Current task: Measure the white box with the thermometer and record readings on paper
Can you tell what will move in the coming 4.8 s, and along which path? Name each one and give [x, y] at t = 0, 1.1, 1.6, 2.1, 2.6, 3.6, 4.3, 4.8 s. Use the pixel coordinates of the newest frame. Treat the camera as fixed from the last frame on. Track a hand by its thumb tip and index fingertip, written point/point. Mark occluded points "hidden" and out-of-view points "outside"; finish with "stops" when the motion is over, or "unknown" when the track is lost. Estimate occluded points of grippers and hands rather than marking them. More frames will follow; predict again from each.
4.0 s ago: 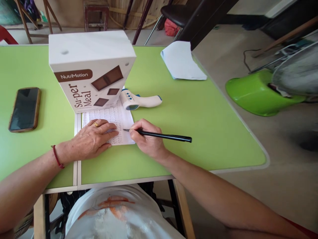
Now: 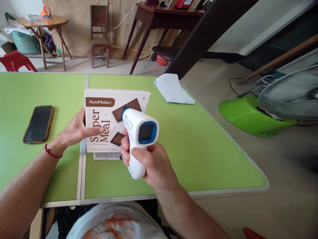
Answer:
white Super Meal box: [114, 119] [114, 120] [113, 118] [98, 94] [101, 95] stops
white and blue infrared thermometer: [139, 138] [136, 138] [142, 134] [137, 116] [142, 119] stops
black pen: [131, 144] [131, 144] [131, 144] [131, 144] [131, 144] [162, 147] [165, 151] [163, 152]
left hand: [107, 131]/[105, 113] [108, 132]/[107, 113] [103, 126]/[99, 111] [94, 114]/[85, 95] [94, 116]/[74, 96] [121, 158]/[120, 133] [119, 157]/[123, 148] [119, 157]/[123, 147]
right hand: [129, 149]/[127, 143] [124, 145]/[123, 147] [135, 145]/[131, 142] [136, 123]/[139, 115] [143, 127]/[139, 124] [131, 142]/[133, 141] [132, 145]/[136, 149] [132, 145]/[135, 149]

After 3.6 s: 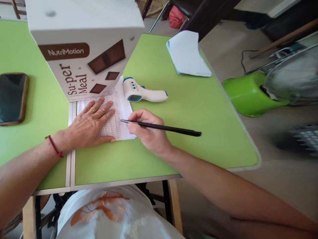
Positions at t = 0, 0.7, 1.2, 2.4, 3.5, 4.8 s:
left hand: [115, 140]/[115, 112] [112, 139]/[117, 129] stops
right hand: [128, 122]/[130, 121] [128, 126]/[132, 130] [128, 126]/[131, 131] [129, 126]/[133, 130] [131, 126]/[134, 130] [131, 126]/[136, 131]

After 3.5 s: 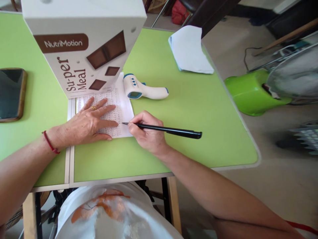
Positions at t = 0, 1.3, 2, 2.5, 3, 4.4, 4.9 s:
white Super Meal box: [87, 50] [87, 50] [84, 47] [97, 60] [107, 87] [111, 85] [110, 85]
white and blue infrared thermometer: [143, 90] [143, 90] [143, 90] [143, 90] [162, 71] [120, 147] [120, 147]
black pen: [162, 129] [164, 130] [125, 130] [126, 126] stops
left hand: [111, 137]/[116, 127] [110, 136]/[115, 127] [83, 83]/[66, 52] [93, 93]/[91, 73] [98, 109]/[100, 85] [99, 116]/[99, 98] [98, 115]/[99, 97]
right hand: [130, 124]/[133, 127] [131, 124]/[135, 128] [140, 117]/[130, 116] [146, 103]/[143, 89] [152, 88]/[157, 76] [109, 159]/[108, 161] [108, 159]/[106, 162]

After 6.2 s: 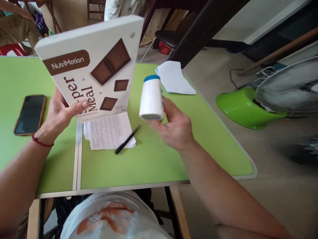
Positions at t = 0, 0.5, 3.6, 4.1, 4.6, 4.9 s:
white Super Meal box: [94, 72] [95, 82] [99, 83] stops
white and blue infrared thermometer: [152, 100] [133, 109] [140, 111] stops
left hand: [93, 105]/[82, 88] [90, 106]/[80, 88] [112, 133]/[104, 140] [104, 123]/[96, 131] [109, 124]/[101, 132] [112, 131]/[111, 130]
right hand: [141, 123]/[144, 103] [134, 115]/[133, 106] unknown

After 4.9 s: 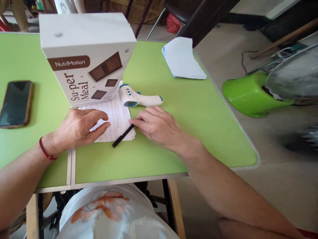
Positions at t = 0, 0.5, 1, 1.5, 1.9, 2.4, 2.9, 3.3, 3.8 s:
black pen: [124, 134] [177, 122] [157, 135] [154, 136] [155, 136] [155, 136] [156, 136] stops
left hand: [107, 122]/[106, 121] [109, 136]/[110, 135] [109, 139]/[113, 133] stops
right hand: [136, 119]/[132, 124] [141, 118]/[137, 115] [129, 130]/[131, 135] [127, 130]/[130, 136] [127, 131]/[130, 136] [127, 130]/[130, 136] [129, 130]/[131, 135] stops

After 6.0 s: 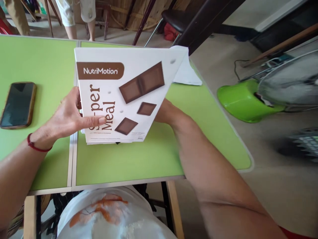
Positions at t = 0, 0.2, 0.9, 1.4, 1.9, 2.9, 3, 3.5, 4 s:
white Super Meal box: [123, 94] [123, 100] [123, 96] [123, 97] [123, 97] [115, 73] [111, 69] [100, 70] [101, 72]
white and blue infrared thermometer: [155, 89] [174, 73] [132, 156] [131, 155] [131, 156] [145, 135] [151, 120] [137, 102] [140, 102]
left hand: [108, 123]/[101, 97] [106, 131]/[105, 98] [107, 130]/[107, 115] [108, 130]/[109, 114] [109, 130]/[106, 117] [100, 113]/[94, 86] [96, 105]/[88, 79] [91, 100]/[78, 69] [97, 114]/[103, 97]

